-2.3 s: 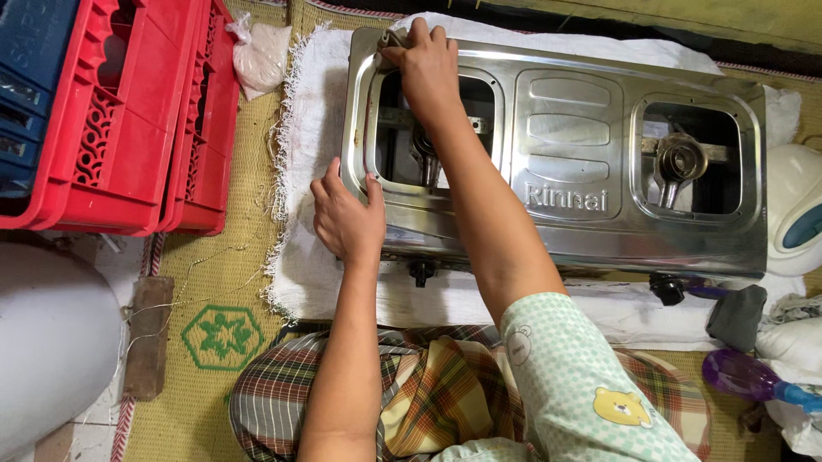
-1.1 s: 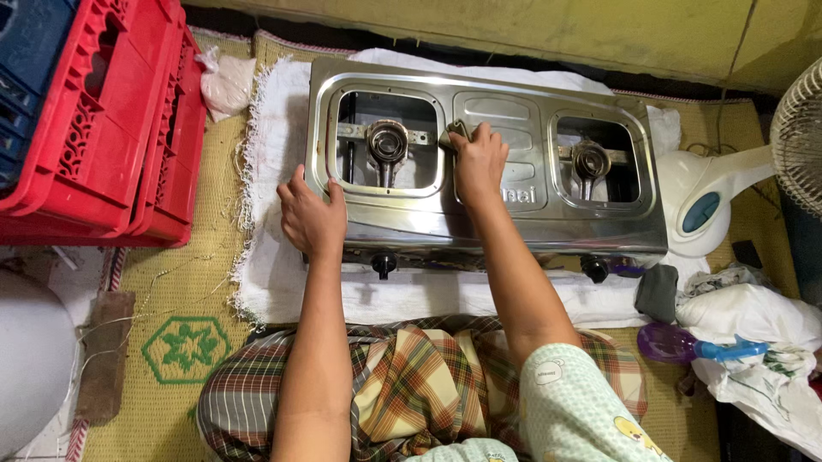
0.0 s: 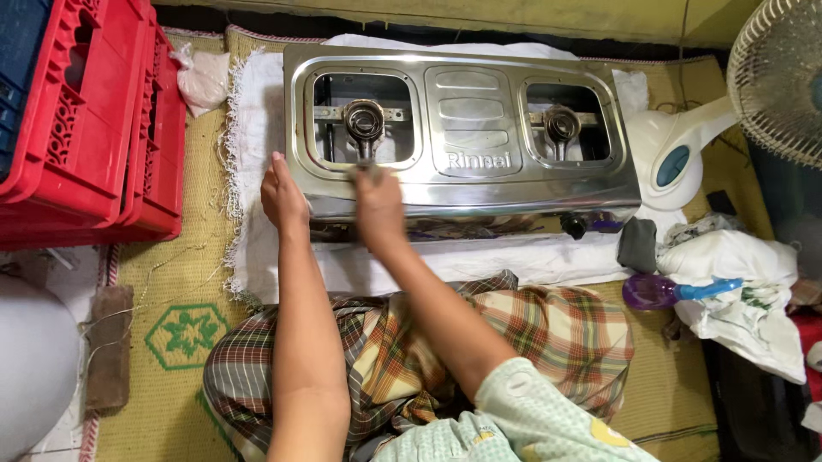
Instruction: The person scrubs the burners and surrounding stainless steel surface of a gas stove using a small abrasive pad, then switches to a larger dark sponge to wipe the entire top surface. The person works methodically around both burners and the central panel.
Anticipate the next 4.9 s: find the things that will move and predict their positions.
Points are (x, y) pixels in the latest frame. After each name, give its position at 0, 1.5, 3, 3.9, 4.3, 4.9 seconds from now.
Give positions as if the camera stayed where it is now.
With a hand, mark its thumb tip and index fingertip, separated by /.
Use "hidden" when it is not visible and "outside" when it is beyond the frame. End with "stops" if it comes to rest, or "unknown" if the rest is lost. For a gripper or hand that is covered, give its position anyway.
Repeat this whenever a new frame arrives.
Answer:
small olive-brown abrasive pad: (363, 168) (564, 168) (525, 164) (469, 152) (525, 118) (517, 90)
left hand: (275, 157)/(284, 161) (386, 176)/(364, 158) (326, 158)/(311, 153) (294, 155)/(287, 164) stops
right hand: (357, 179)/(358, 176) (559, 181)/(559, 164) (518, 181)/(516, 162) (459, 169)/(457, 156) (521, 126)/(522, 119) (515, 93)/(516, 91)

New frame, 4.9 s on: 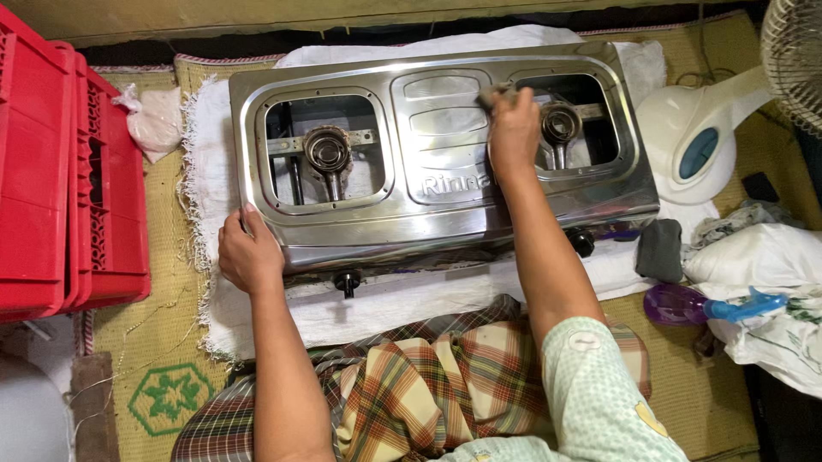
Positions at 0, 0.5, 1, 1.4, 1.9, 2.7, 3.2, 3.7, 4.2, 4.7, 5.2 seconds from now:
small olive-brown abrasive pad: (496, 95) (414, 90) (368, 73) (507, 72) (497, 89) (529, 192) (506, 207) (614, 187) (638, 200) (551, 187) (554, 186)
right hand: (494, 100)/(496, 96) (404, 112)/(401, 107) (363, 90)/(362, 77) (502, 86)/(501, 73) (499, 102)/(494, 88) (529, 211)/(528, 196) (509, 223)/(498, 209) (606, 200)/(607, 188) (623, 213)/(634, 200) (550, 201)/(544, 193) (553, 196)/(542, 189)

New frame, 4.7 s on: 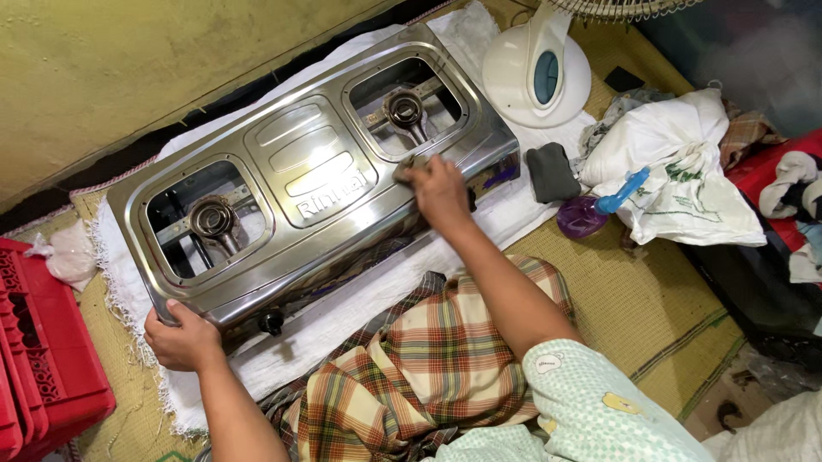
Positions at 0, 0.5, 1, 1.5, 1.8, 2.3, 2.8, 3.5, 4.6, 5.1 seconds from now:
small olive-brown abrasive pad: (411, 168) (413, 166) (464, 138) (426, 152) (452, 139) stops
right hand: (417, 180)/(408, 175) (417, 175)/(406, 173) (466, 150)/(461, 139) (435, 165)/(427, 154) (455, 158)/(449, 142) (454, 157)/(450, 141) (452, 159)/(449, 140) (452, 155)/(450, 140) (461, 163)/(456, 148) (456, 158)/(451, 147)

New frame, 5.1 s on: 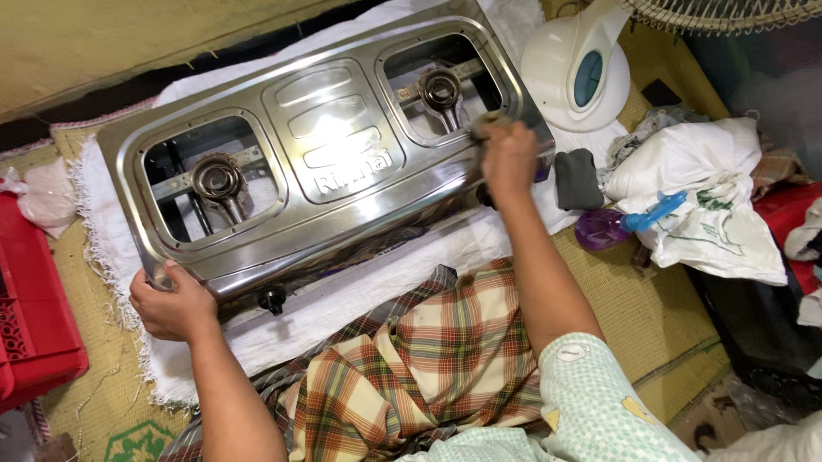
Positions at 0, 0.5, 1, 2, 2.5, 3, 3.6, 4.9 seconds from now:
small olive-brown abrasive pad: (489, 124) (521, 114) (493, 129) (380, 5) (333, 116) (413, 177) (556, 171) (543, 203)
dark grey sponge: (577, 180) (577, 180) (577, 180) (577, 180) (577, 180) (577, 180) (577, 180) (403, 143)
left hand: (171, 264)/(144, 275) (173, 265)/(148, 275) (174, 263)/(148, 272) (172, 265)/(148, 273) (178, 261)/(151, 271) (180, 268)/(155, 275) (197, 273)/(157, 278) (264, 259)/(243, 246)
right hand: (493, 140)/(489, 127) (521, 127)/(518, 113) (496, 148)/(488, 135) (394, 8)/(390, 8) (344, 138)/(335, 127) (436, 195)/(415, 184) (548, 185)/(556, 176) (421, 159)/(419, 123)

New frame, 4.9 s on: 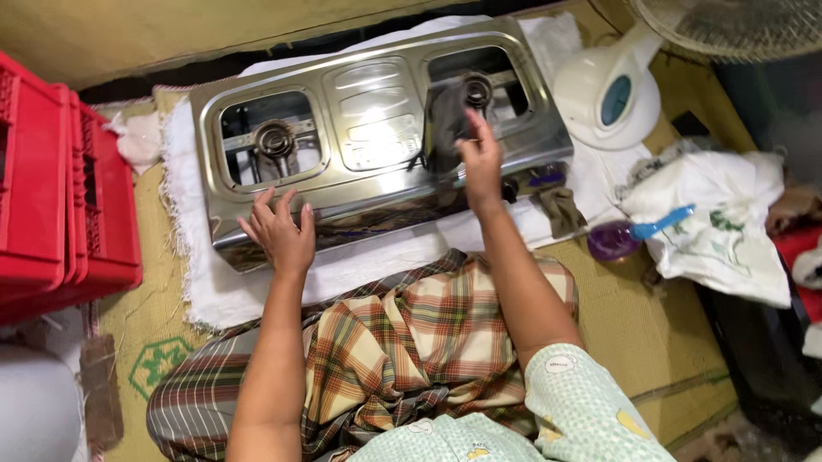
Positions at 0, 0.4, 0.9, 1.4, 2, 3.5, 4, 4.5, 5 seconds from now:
dark grey sponge: (446, 124) (395, 131) (385, 166) (450, 158) (429, 152) (560, 146) (546, 178) (478, 144) (507, 137)
left hand: (309, 206)/(294, 191) (304, 195)/(290, 186) (315, 195)/(300, 177) (314, 192)/(300, 175) (316, 189)/(301, 172) (324, 182)/(302, 167) stops
right hand: (459, 140)/(463, 109) (392, 152)/(388, 127) (379, 207)/(376, 160) (463, 150)/(481, 132) (424, 170)/(422, 145) (555, 144)/(590, 130) (545, 169)/(579, 178) (474, 163)/(478, 138) (493, 146)/(511, 123)

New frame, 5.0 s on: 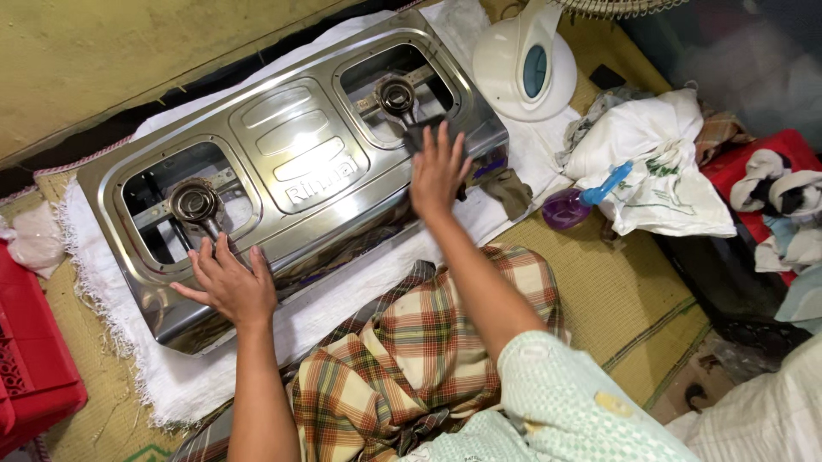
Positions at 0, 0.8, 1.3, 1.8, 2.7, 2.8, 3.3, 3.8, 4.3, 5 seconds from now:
dark grey sponge: (428, 141) (411, 208) (388, 195) (292, 221) (269, 227) (263, 206) (276, 217) (249, 158) (244, 155) (233, 132)
right hand: (416, 154)/(428, 127) (396, 211)/(434, 207) (369, 213)/(393, 185) (287, 247)/(280, 222) (269, 248)/(258, 222) (264, 224)/(253, 197) (280, 241)/(266, 215) (252, 179)/(240, 155) (249, 178)/(234, 153) (234, 155)/(221, 134)

